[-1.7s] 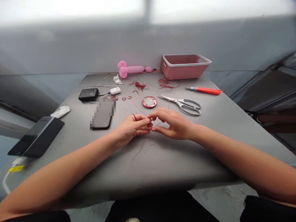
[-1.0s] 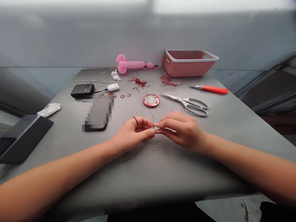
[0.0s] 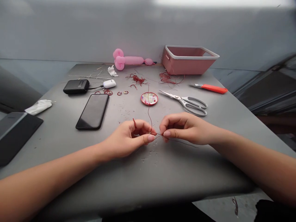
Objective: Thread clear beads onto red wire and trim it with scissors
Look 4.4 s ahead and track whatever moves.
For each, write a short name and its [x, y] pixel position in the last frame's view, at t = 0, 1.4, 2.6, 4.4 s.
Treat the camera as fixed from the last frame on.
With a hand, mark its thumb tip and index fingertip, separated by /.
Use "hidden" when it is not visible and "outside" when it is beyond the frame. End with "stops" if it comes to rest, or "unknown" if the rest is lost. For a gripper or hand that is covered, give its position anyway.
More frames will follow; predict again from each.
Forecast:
red wire with clear bead: [155, 134] [151, 125] [150, 127] [146, 120]
left hand: [158, 137]/[154, 136] [157, 128]/[150, 126] [155, 130]/[147, 129] [152, 124]/[143, 123]
right hand: [162, 135]/[161, 136] [163, 127]/[159, 128] [166, 127]/[162, 130] [189, 151]/[178, 149]

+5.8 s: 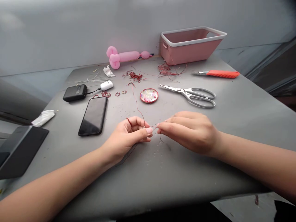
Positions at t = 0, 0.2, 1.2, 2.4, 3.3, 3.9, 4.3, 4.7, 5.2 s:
red wire with clear bead: [152, 128] [153, 130] [153, 129] [161, 138] [158, 133] [158, 139] [160, 138] [160, 141] [159, 140]
left hand: [156, 130]/[147, 130] [156, 131]/[146, 130] [157, 133]/[146, 132] [163, 139]/[158, 134] [158, 134]/[158, 130] [164, 143]/[160, 139] [161, 139]/[156, 134] [166, 143]/[157, 139] [162, 144]/[157, 141]
right hand: [164, 129]/[161, 133] [161, 130]/[159, 131] [154, 131]/[162, 136] [161, 145]/[163, 149] [163, 133]/[164, 136] [163, 135]/[159, 141] [162, 136]/[161, 142] [161, 145]/[165, 143] [164, 141]/[165, 143]

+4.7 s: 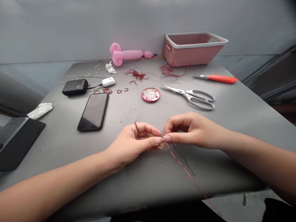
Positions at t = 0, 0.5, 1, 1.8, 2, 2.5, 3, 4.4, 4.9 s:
red wire with clear bead: [163, 139] [161, 138] [162, 137] [163, 140] [162, 138] [163, 138] [165, 141] [163, 145] [162, 137]
left hand: [169, 141]/[159, 136] [164, 141]/[159, 138] [159, 140]/[159, 140] [164, 143]/[162, 140] [165, 146]/[159, 140] [164, 142]/[159, 139] [168, 147]/[162, 145] [180, 164]/[166, 150] [166, 142]/[162, 137]
right hand: [164, 143]/[167, 141] [166, 139]/[167, 141] [161, 135]/[161, 138] [163, 144]/[163, 145] [166, 136]/[163, 140] [163, 140]/[165, 144] [169, 133]/[169, 137] [170, 142]/[164, 148] [174, 140]/[165, 144]

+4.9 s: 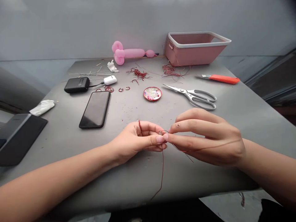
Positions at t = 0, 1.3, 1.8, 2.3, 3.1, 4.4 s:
red wire with clear bead: [163, 134] [164, 141] [166, 140] [167, 140] [167, 136] [165, 131]
left hand: [167, 139]/[163, 135] [162, 137]/[162, 143] [163, 136]/[162, 140] [174, 141]/[163, 146] [171, 141]/[168, 139] [166, 135]/[161, 126]
right hand: [176, 137]/[167, 142] [164, 146]/[163, 144] [161, 147]/[164, 146] [168, 133]/[171, 140] [175, 120]/[172, 127] [172, 128]/[167, 130]

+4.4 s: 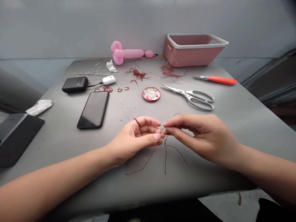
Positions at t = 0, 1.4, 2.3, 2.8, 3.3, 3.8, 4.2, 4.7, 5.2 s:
red wire with clear bead: [163, 131] [163, 136] [163, 135] [165, 143] [164, 133] [168, 138] [165, 140] [163, 134] [165, 138]
left hand: [165, 136]/[160, 127] [166, 140]/[161, 135] [164, 138]/[158, 135] [167, 147]/[161, 142] [168, 140]/[167, 135] [162, 144]/[169, 144] [167, 146]/[167, 141] [160, 139]/[164, 135] [169, 147]/[167, 141]
right hand: [170, 129]/[165, 131] [170, 132]/[165, 136] [166, 132]/[165, 135] [173, 132]/[167, 143] [174, 132]/[172, 133] [175, 140]/[169, 144] [173, 141]/[171, 150] [169, 144]/[167, 140] [177, 138]/[172, 143]

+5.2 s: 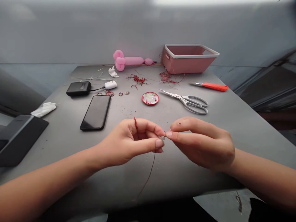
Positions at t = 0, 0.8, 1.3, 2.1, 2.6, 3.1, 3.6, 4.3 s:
red wire with clear bead: [163, 137] [164, 143] [167, 144] [166, 145] [167, 145] [166, 144] [166, 146] [163, 141]
left hand: [166, 144]/[164, 140] [160, 142]/[159, 143] [158, 149]/[168, 144] [170, 148]/[166, 148] [170, 147]/[162, 147] [166, 146]/[162, 145] [157, 144]/[161, 148] [157, 139]/[163, 139]
right hand: [173, 138]/[168, 141] [171, 142]/[167, 145] [175, 140]/[172, 149] [169, 147]/[172, 151] [170, 150]/[168, 151] [167, 150]/[166, 147] [165, 151]/[164, 147] [165, 143]/[164, 143]

